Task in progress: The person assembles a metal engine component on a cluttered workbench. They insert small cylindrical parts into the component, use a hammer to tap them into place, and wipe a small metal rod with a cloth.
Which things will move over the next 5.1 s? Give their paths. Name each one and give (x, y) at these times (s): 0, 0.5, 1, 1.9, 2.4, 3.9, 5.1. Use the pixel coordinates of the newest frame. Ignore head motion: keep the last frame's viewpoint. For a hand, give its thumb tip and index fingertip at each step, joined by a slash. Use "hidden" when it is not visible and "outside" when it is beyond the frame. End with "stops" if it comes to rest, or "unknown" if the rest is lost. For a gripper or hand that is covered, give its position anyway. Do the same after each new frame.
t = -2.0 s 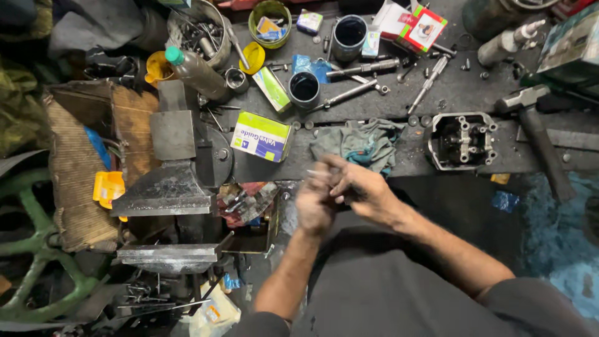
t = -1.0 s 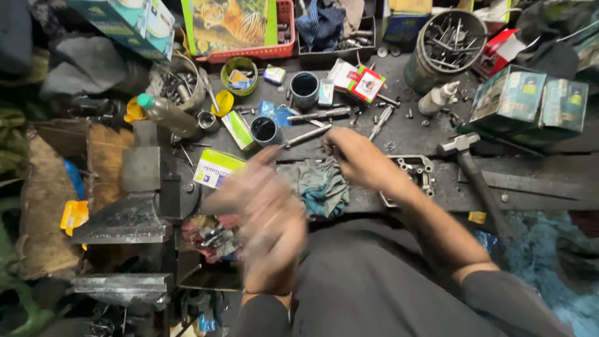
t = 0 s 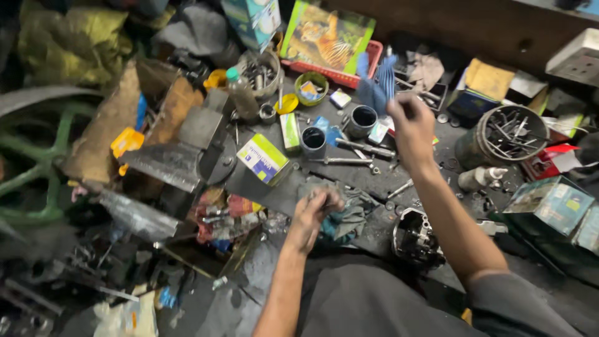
blue striped cloth: (377, 84) (302, 215) (314, 233) (317, 220) (341, 214) (436, 59) (430, 84)
thin metal rod (engine valve): hidden (385, 173) (363, 192) (319, 231) (336, 223) (404, 250) (361, 216)
small cylindrical metal valve guide: hidden hidden hidden hidden (307, 225) hidden (353, 224)
left hand: (322, 194)/(330, 199) (305, 206)/(298, 194) (326, 221)/(321, 212) (328, 240)/(322, 219) (336, 241)/(315, 235) (413, 73)/(405, 58) (352, 205)/(354, 205)
right hand: (390, 110)/(390, 112) (389, 200)/(381, 192) (344, 239)/(329, 235) (346, 249)/(327, 249) (356, 235)/(361, 240) (421, 273)/(415, 279) (388, 237)/(382, 244)

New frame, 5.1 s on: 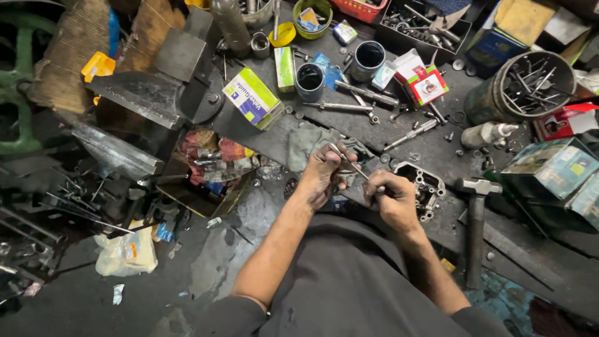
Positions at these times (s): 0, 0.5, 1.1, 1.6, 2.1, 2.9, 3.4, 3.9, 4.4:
thin metal rod (engine valve): (352, 164) (350, 170) (356, 176) (353, 171) (350, 166) (344, 174) (333, 161) (330, 171) hidden
left hand: (342, 152)/(345, 152) (356, 172)/(360, 174) (349, 159)/(366, 158) (370, 194)/(370, 182) (324, 154)/(325, 151) (322, 175)/(328, 161) (327, 176)/(330, 149) (335, 170)/(331, 166) (340, 172)/(343, 168)
right hand: (378, 187)/(371, 194) (371, 190)/(360, 190) (363, 181)/(366, 173) (361, 182)/(380, 180) (374, 173)/(367, 183) (370, 177)/(363, 184) (353, 184)/(347, 185) (354, 193)/(345, 191) (349, 181)/(350, 181)

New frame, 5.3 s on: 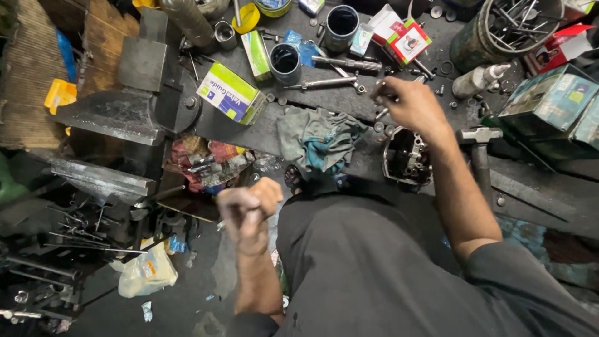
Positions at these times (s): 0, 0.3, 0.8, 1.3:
left hand: (257, 214)/(250, 199) (265, 201)/(295, 181) (287, 189)/(290, 177) (290, 196)/(291, 190)
right hand: (378, 101)/(376, 95) (389, 93)/(389, 87) (350, 128)/(353, 122) (308, 203)/(302, 180)

